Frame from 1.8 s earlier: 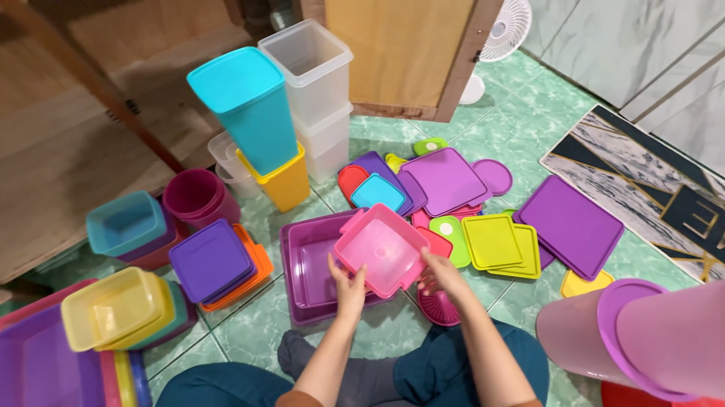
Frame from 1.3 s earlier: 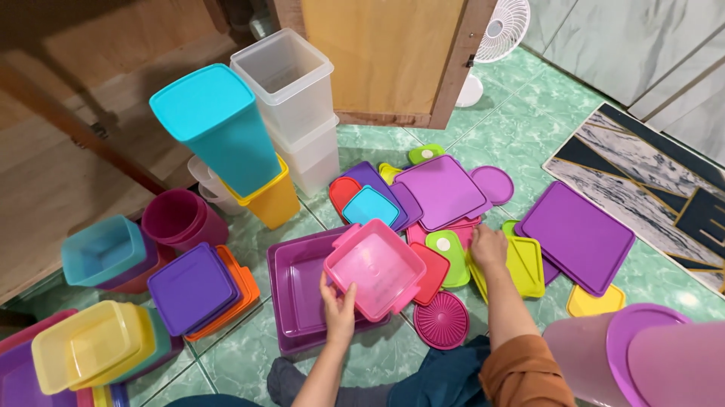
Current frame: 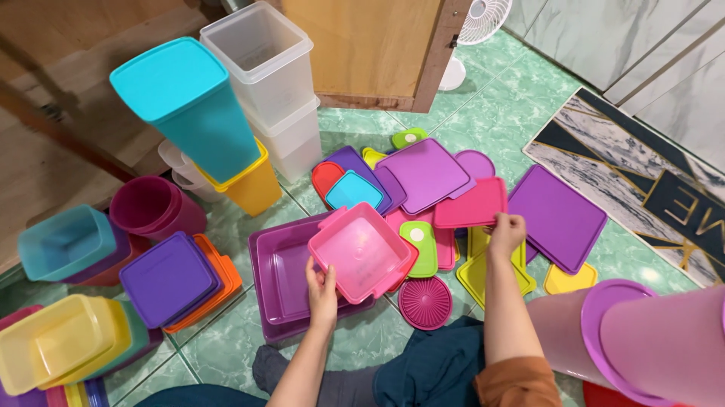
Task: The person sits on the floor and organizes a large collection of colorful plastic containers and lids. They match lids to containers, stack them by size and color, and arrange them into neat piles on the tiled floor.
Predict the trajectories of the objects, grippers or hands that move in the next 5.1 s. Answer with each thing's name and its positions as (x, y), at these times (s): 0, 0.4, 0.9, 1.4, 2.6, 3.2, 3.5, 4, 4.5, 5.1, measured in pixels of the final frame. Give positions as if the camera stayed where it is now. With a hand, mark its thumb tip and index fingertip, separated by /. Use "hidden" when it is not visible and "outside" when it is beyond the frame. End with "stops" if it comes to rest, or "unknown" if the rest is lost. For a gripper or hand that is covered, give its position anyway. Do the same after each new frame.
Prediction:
pink square container: (360, 252) (360, 251) (344, 257) (354, 257) (366, 285) (355, 295) (334, 318) (300, 250) (296, 251) (282, 260)
pink square lid: (471, 205) (479, 207) (382, 239) (357, 249) (367, 277) (357, 288) (340, 309) (307, 238) (300, 244) (285, 250)
stack of purple and orange lidded containers: (177, 283) (177, 283) (177, 283) (177, 283) (177, 283) (177, 283) (177, 283) (190, 279) (212, 267) (149, 254)
left hand: (330, 267)/(314, 254) (330, 266)/(317, 252) (328, 266)/(315, 250) (322, 266)/(314, 251) (324, 247)/(321, 233) (316, 250)/(322, 252) (304, 257)/(312, 260) (174, 301)/(145, 315) (203, 312)/(201, 312) (138, 317)/(139, 318)
right hand: (501, 211)/(502, 215) (507, 247)/(510, 242) (414, 255)/(413, 246) (403, 252)/(403, 242) (397, 224)/(388, 236) (386, 238)/(378, 242) (369, 270)/(363, 260) (340, 258)/(341, 251) (321, 275)/(320, 267) (289, 293)/(295, 276)

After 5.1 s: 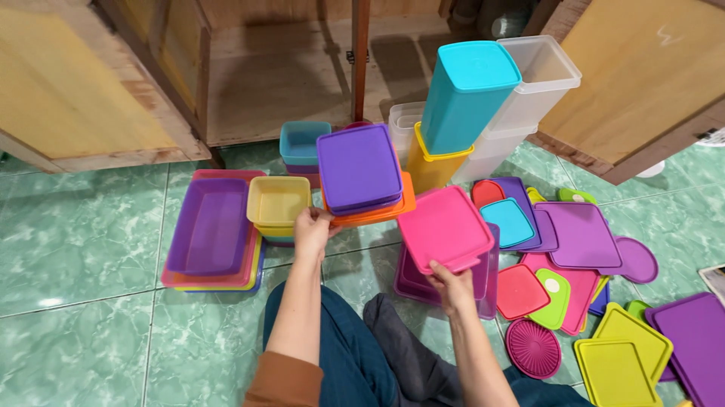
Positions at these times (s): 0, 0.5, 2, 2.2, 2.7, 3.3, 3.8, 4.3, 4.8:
pink square container: (444, 234) (362, 243) (356, 242) stops
pink square lid: (445, 228) (363, 237) hidden hidden hidden hidden hidden hidden hidden
stack of purple and orange lidded containers: (361, 173) (353, 185) (360, 197) stops
deep purple square container: (442, 275) (442, 275) (444, 251) (450, 251) stops
light purple square lid: (578, 235) (578, 235) (578, 235) (578, 235) (578, 235) (586, 235) (639, 269) (575, 249) (469, 246)
left hand: (329, 211)/(328, 213) (327, 224)/(323, 222) (416, 264)/(408, 251) (470, 286)/(470, 265) (517, 318)/(524, 286) (526, 308)/(529, 280) (523, 311)/(531, 277) (534, 286)/(527, 268) (429, 246)/(424, 224)
right hand: (434, 262)/(441, 253) (347, 253)/(351, 246) (466, 268)/(478, 249) (525, 299)/(539, 283) (567, 329)/(571, 325) (561, 263)/(558, 269) (614, 310)/(621, 308) (526, 313)/(540, 298) (501, 297)/(505, 281)

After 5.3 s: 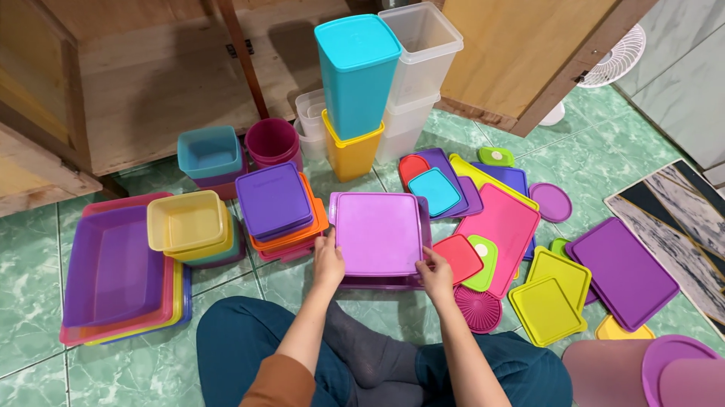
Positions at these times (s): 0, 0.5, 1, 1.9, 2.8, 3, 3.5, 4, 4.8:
deep purple square container: (378, 241) (376, 241) (377, 242) (415, 276) (430, 284) (427, 288) (495, 267) (531, 265) (405, 236)
light purple square lid: (378, 234) (377, 234) (377, 236) (416, 273) (432, 281) (429, 285) (500, 263) (546, 260) (405, 233)
shallow translucent purple container: (381, 282) (381, 282) (381, 282) (381, 282) (381, 282) (381, 282) (383, 241) (454, 229) (489, 221)
left hand: (338, 248)/(332, 230) (340, 250)/(333, 235) (340, 253)/(335, 243) (382, 266)/(376, 240) (399, 223)/(402, 224) (395, 225)/(398, 227) (339, 267)/(336, 249) (415, 247)/(413, 231) (358, 248)/(364, 238)
right hand: (416, 263)/(420, 248) (414, 262)/(417, 256) (413, 240)/(412, 239) (462, 238)/(457, 228) (491, 241)/(469, 241) (480, 241)/(465, 243) (569, 262)/(545, 252) (614, 282)/(592, 262) (447, 273)/(445, 261)

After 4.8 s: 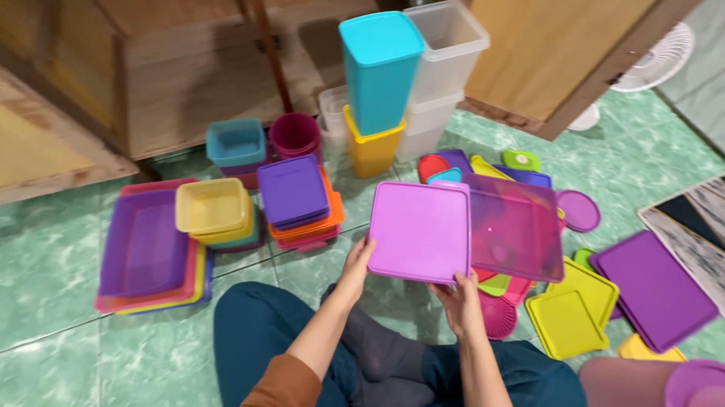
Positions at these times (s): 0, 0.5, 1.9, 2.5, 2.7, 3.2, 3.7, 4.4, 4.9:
pink square container: (308, 240) (308, 240) (393, 243) (405, 246) (400, 247) (326, 235) (312, 230) stops
stack of purple and orange lidded containers: (296, 194) (296, 194) (396, 192) (413, 196) (408, 196) (317, 185) (292, 176) stops
deep purple square container: (419, 235) (390, 226) (394, 255) (397, 253) (393, 255) (327, 248) (317, 238) stops
light purple square lid: (419, 232) (390, 222) (392, 251) (365, 225) (359, 226) (322, 243) (337, 219) stops
shallow translucent purple container: (513, 228) (513, 228) (513, 228) (513, 228) (513, 228) (513, 228) (513, 228) (497, 227) (415, 210)
left hand: (371, 244)/(378, 235) (293, 249)/(276, 255) (351, 204)/(345, 205) (361, 237)/(357, 230) (354, 245)/(355, 239) (297, 247)/(289, 240) (341, 259)/(329, 256) (455, 258)/(447, 239) (408, 250)/(395, 223)
right hand: (460, 275)/(459, 264) (425, 254)/(434, 247) (437, 212)/(424, 210) (438, 247)/(437, 234) (429, 256)/(429, 237) (365, 235)/(360, 219) (398, 228)/(398, 216) (544, 274)/(550, 265) (451, 270)/(447, 255)

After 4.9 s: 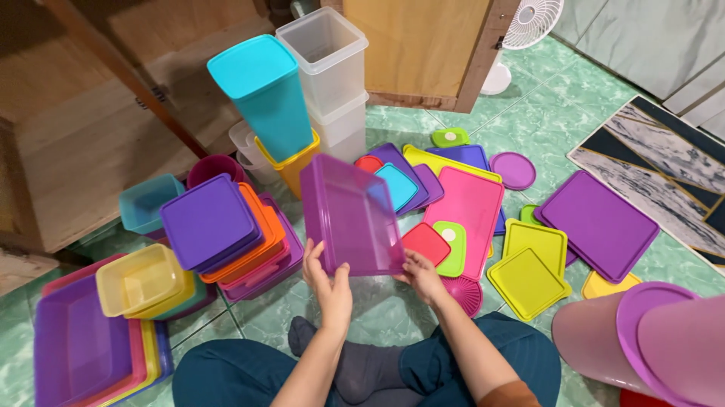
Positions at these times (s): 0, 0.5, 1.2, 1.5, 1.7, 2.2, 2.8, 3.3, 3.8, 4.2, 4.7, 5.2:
shallow translucent purple container: (352, 218) (361, 245) (362, 240) (362, 243) (362, 243) (359, 245) (363, 246) stops
large purple square lid: (598, 225) (598, 225) (598, 225) (598, 225) (598, 225) (598, 225) (591, 220) (585, 214) (484, 202) (375, 230) (365, 241) (367, 238)
small coral red square lid: (424, 245) (424, 245) (424, 245) (443, 250) (459, 239) (450, 234) stops
left hand: (345, 265)/(323, 244) (329, 287)/(314, 270) (326, 281)/(310, 264) (327, 281)/(311, 264) (326, 281)/(310, 263) (324, 283)/(309, 265) (511, 250)/(517, 223) (514, 242)/(509, 221) (436, 215)/(430, 200) (331, 272)/(321, 250) (328, 285)/(314, 264) (331, 287)/(314, 265)
right hand: (406, 264)/(399, 250) (416, 277)/(414, 261) (452, 259)/(461, 253) (466, 253)/(468, 250) (479, 253)/(483, 250) (463, 253)/(467, 242) (587, 248)/(580, 243) (586, 233)/(584, 236) (500, 241)/(499, 241) (432, 266)/(432, 253) (418, 275)/(421, 261) (419, 276)/(423, 261)

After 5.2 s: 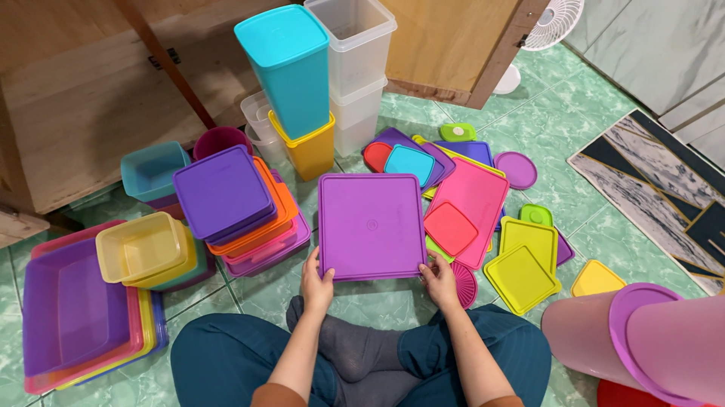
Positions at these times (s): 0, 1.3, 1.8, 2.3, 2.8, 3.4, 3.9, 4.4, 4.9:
shallow translucent purple container: (372, 230) (373, 248) (394, 262) (394, 272) (393, 276) (398, 291) (395, 292) (395, 267) (396, 252)
large purple square lid: (372, 225) (373, 244) (396, 256) (395, 266) (394, 270) (399, 285) (399, 285) (398, 262) (397, 247)
left hand: (332, 270)/(317, 247) (339, 264)/(326, 260) (355, 269)/(337, 242) (350, 205)/(353, 208) (345, 208)/(348, 214) (371, 222)/(354, 223) (382, 219)/(367, 235) (362, 212)/(363, 237) (344, 218)/(355, 227)
right hand: (419, 267)/(424, 252) (422, 256)/(429, 253) (441, 229)/(439, 229) (443, 238)/(440, 235) (447, 217)/(433, 225) (434, 213)/(425, 223) (421, 219)/(412, 235) (466, 214)/(445, 223) (447, 254)/(437, 252)

